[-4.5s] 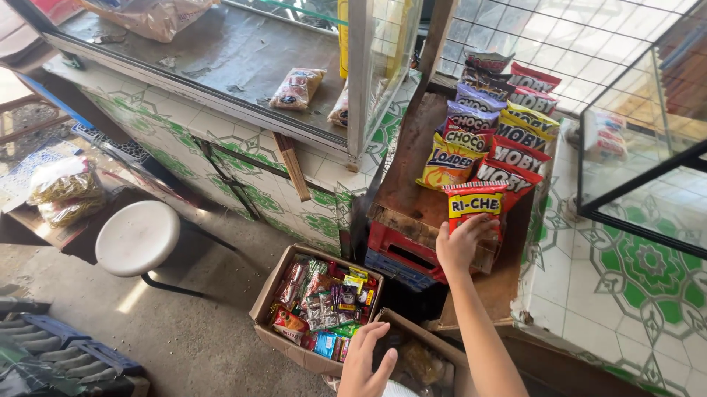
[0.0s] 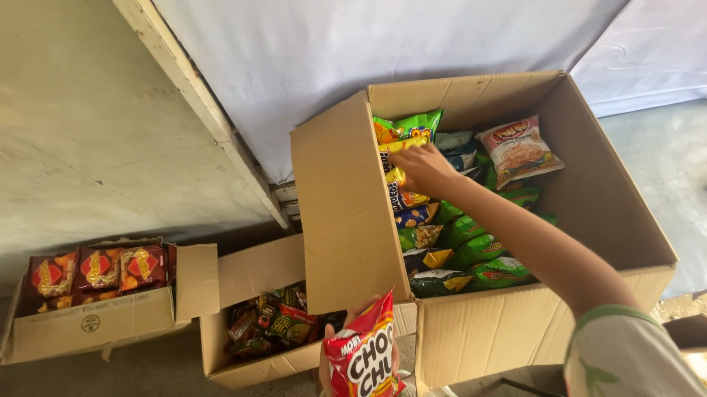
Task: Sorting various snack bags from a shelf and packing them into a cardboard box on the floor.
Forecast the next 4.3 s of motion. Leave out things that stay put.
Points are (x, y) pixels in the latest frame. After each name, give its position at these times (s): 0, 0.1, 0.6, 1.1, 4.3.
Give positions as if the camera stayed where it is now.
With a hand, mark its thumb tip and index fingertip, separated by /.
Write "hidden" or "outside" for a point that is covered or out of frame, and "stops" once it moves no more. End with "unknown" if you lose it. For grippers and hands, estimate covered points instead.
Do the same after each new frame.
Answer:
red Moby Choco snack bag: (363, 355) (367, 353) (454, 321) (406, 215) hidden
left hand: outside/(338, 366) (335, 375)/(334, 330) (379, 333)/(363, 284) (344, 319)/(361, 294) outside
right hand: (400, 191)/(393, 165) (398, 190)/(402, 165) (475, 312)/(432, 267) (405, 219)/(399, 192) unknown

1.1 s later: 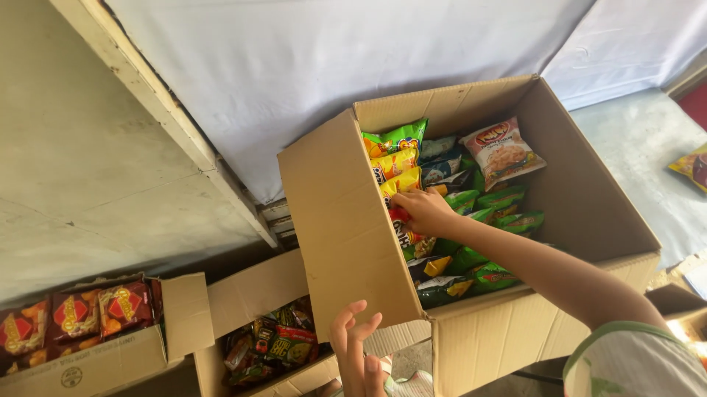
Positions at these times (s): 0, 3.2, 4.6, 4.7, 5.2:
purple Moby Choco snack bag: hidden hidden outside outside (408, 258)
purple Moby Choco snack bag: hidden hidden outside outside (315, 372)
left hand: (367, 351)/(376, 319) outside outside outside (333, 394)/(319, 339)

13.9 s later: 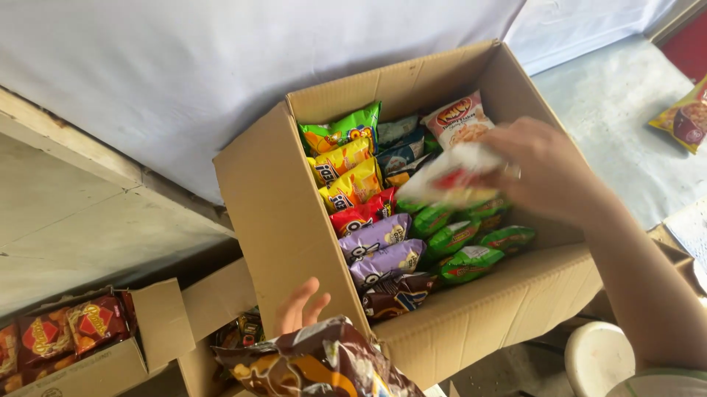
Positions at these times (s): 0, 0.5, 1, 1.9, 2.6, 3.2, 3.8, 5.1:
dark brown Loaded snack bag: (320, 364) (331, 345) (352, 322) (396, 162) (394, 137) stops
white snack bag with red lettering: (453, 176) (404, 126) (399, 110) stops
pale pink cracker bag: (461, 122) (461, 122) (461, 122) (461, 122) (467, 143) (391, 173) (400, 171) hidden
left hand: (328, 341)/(306, 290) (326, 356)/(331, 346) (339, 369)/(321, 322) (383, 336)/(360, 304) (370, 328)/(347, 293) (366, 339)/(355, 306) (346, 342)/(336, 314) outside
right hand: (476, 184)/(473, 149) (418, 131)/(421, 120) (413, 137)/(438, 138) (404, 156)/(382, 127) (463, 140)/(489, 133) (408, 187)/(391, 160) (394, 152)/(402, 128) outside

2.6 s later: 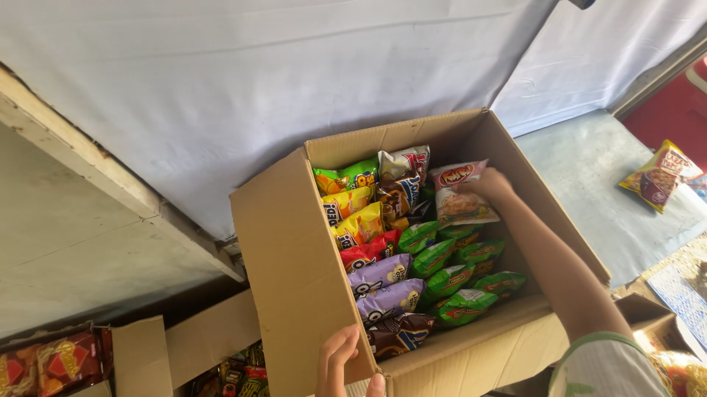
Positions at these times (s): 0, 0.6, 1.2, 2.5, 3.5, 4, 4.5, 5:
pale pink cracker bag: (462, 194) (394, 217) (403, 215) hidden hidden hidden (407, 198) (407, 198)
left hand: (374, 366)/(352, 329) (370, 378)/(360, 344) (349, 382)/(340, 352) outside outside outside outside outside
right hand: (456, 191)/(480, 186) (407, 231)/(392, 206) (396, 198)/(403, 178) outside outside unknown

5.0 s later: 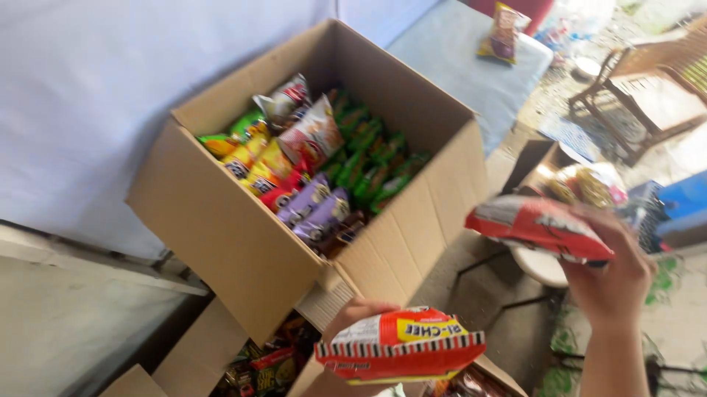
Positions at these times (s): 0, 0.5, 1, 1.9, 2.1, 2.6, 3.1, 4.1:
red and yellow Ri-Chee bag: (400, 344) hidden hidden (350, 180) (352, 182) (353, 165) hidden hidden
red Moby snack bag: (538, 228) (321, 166) (321, 160) (321, 160) (321, 160) (321, 160) hidden hidden
right hand: (549, 241)/(567, 215) (336, 150)/(326, 147) (302, 176)/(285, 145) (358, 173)/(343, 168) (354, 172)/(340, 168) (370, 175)/(350, 129) outside outside

